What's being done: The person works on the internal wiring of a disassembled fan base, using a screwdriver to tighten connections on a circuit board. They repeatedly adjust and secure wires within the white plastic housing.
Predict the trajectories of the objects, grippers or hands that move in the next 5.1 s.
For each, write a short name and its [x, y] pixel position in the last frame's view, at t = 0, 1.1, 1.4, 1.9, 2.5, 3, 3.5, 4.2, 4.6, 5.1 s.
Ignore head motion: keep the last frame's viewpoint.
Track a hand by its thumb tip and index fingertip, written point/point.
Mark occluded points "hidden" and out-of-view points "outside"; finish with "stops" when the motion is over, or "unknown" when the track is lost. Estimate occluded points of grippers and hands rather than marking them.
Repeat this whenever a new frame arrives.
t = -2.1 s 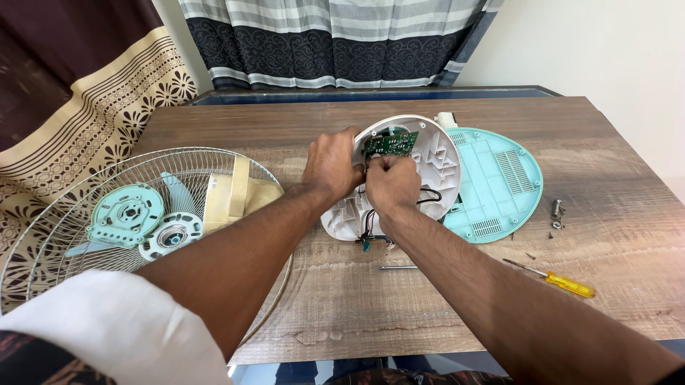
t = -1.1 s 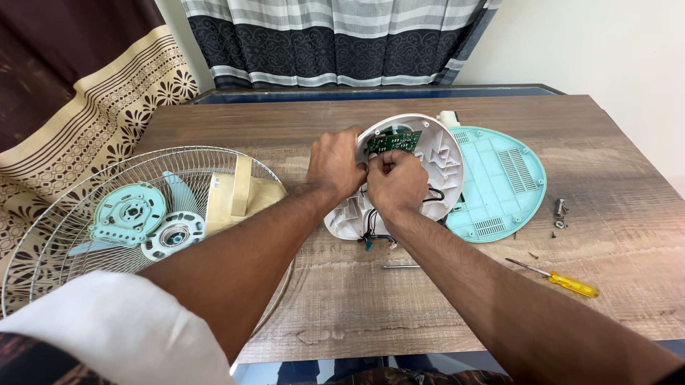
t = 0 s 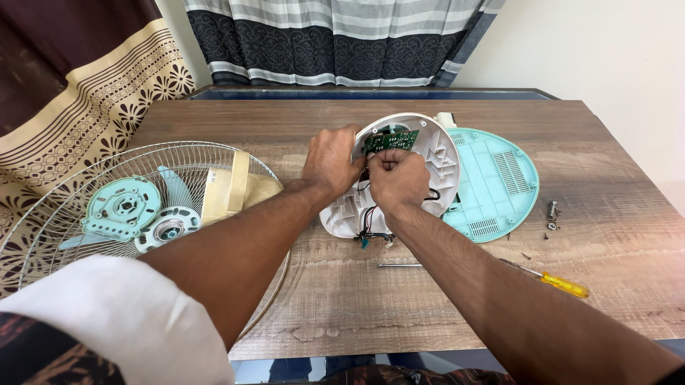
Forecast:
red-handled screwdriver: [411, 265] [411, 265] [411, 265] [411, 265] [411, 265] [411, 265] [411, 265] [437, 270] [441, 268] [427, 225]
left hand: [362, 161]/[359, 141] [363, 159]/[358, 144] [362, 161]/[359, 144] [361, 159]/[357, 144] [360, 161]/[359, 146] [361, 169]/[356, 135] [383, 171]/[362, 154] [408, 265]/[414, 274] [411, 260]/[417, 263] [387, 206]/[383, 203]
right hand: [372, 157]/[373, 164] [372, 154]/[374, 165] [369, 161]/[375, 165] [372, 158]/[373, 164] [371, 158]/[373, 162] [378, 171]/[381, 168] [402, 176]/[404, 173] [450, 274]/[445, 254] [444, 267]/[441, 251] [404, 226]/[404, 220]

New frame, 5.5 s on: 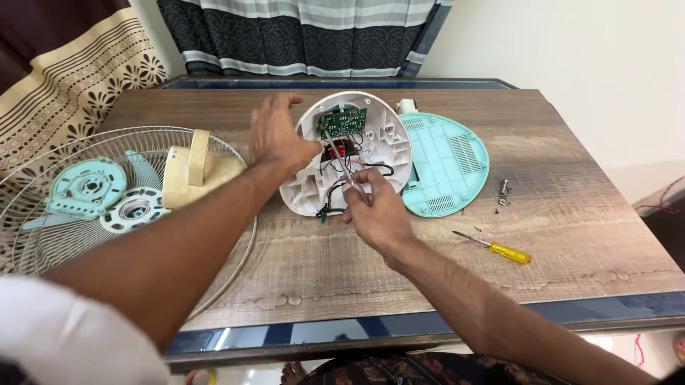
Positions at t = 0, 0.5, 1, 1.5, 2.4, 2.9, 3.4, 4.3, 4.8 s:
left hand: [314, 146]/[294, 99] [322, 142]/[315, 124] [321, 142]/[316, 124] [320, 142]/[312, 129] [318, 143]/[318, 121] stops
right hand: [348, 190]/[352, 184] [342, 191]/[350, 188] [340, 192]/[347, 187] [341, 197]/[359, 180] [349, 176]/[343, 186] [341, 196]/[361, 191] [341, 194]/[358, 194] [359, 184]/[341, 201] [341, 198]/[363, 193]

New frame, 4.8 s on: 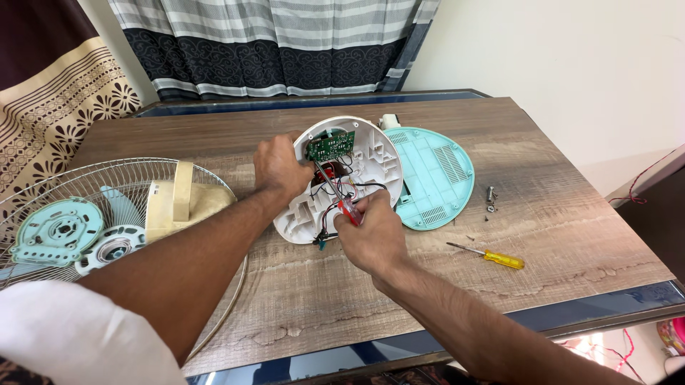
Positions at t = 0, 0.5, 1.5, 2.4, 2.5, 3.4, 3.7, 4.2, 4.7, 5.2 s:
right hand: [339, 219]/[361, 212] [355, 206]/[339, 227] [349, 201]/[348, 214] [353, 218]/[373, 210] [351, 217]/[371, 212] [349, 205]/[337, 228] [353, 208]/[343, 230] [346, 208]/[349, 221] [350, 214]/[367, 215] [355, 207]/[348, 220]

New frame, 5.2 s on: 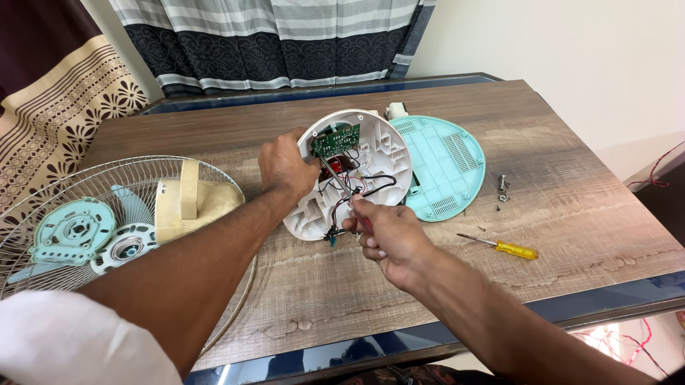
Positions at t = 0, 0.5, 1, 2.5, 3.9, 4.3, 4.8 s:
red-handled screwdriver: [352, 198] [351, 195] [349, 198] [373, 180] [366, 183] stops
left hand: [319, 162]/[312, 138] [315, 161]/[311, 137] [317, 163]/[311, 140] [336, 145]/[326, 125] [335, 135]/[349, 133] [338, 138]/[352, 132] [340, 138]/[351, 132]
right hand: [358, 201]/[351, 215] [348, 211]/[365, 210] [349, 200]/[355, 209] [372, 195]/[385, 196] [371, 188]/[369, 199] [362, 201]/[373, 201] [382, 190]/[367, 207]

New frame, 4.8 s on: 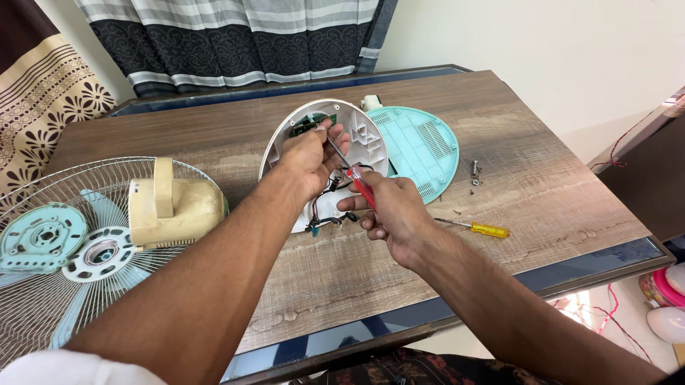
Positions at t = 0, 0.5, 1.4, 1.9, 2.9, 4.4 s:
left hand: [322, 128]/[333, 123] [325, 128]/[333, 126] [328, 128]/[333, 127] [328, 128]/[333, 128] [330, 129]/[331, 126] [338, 138]/[345, 139]
right hand: [366, 175]/[352, 192] [357, 204]/[380, 181] [378, 177]/[352, 201] [363, 196]/[382, 186] [359, 207]/[386, 181] [363, 194]/[388, 169]

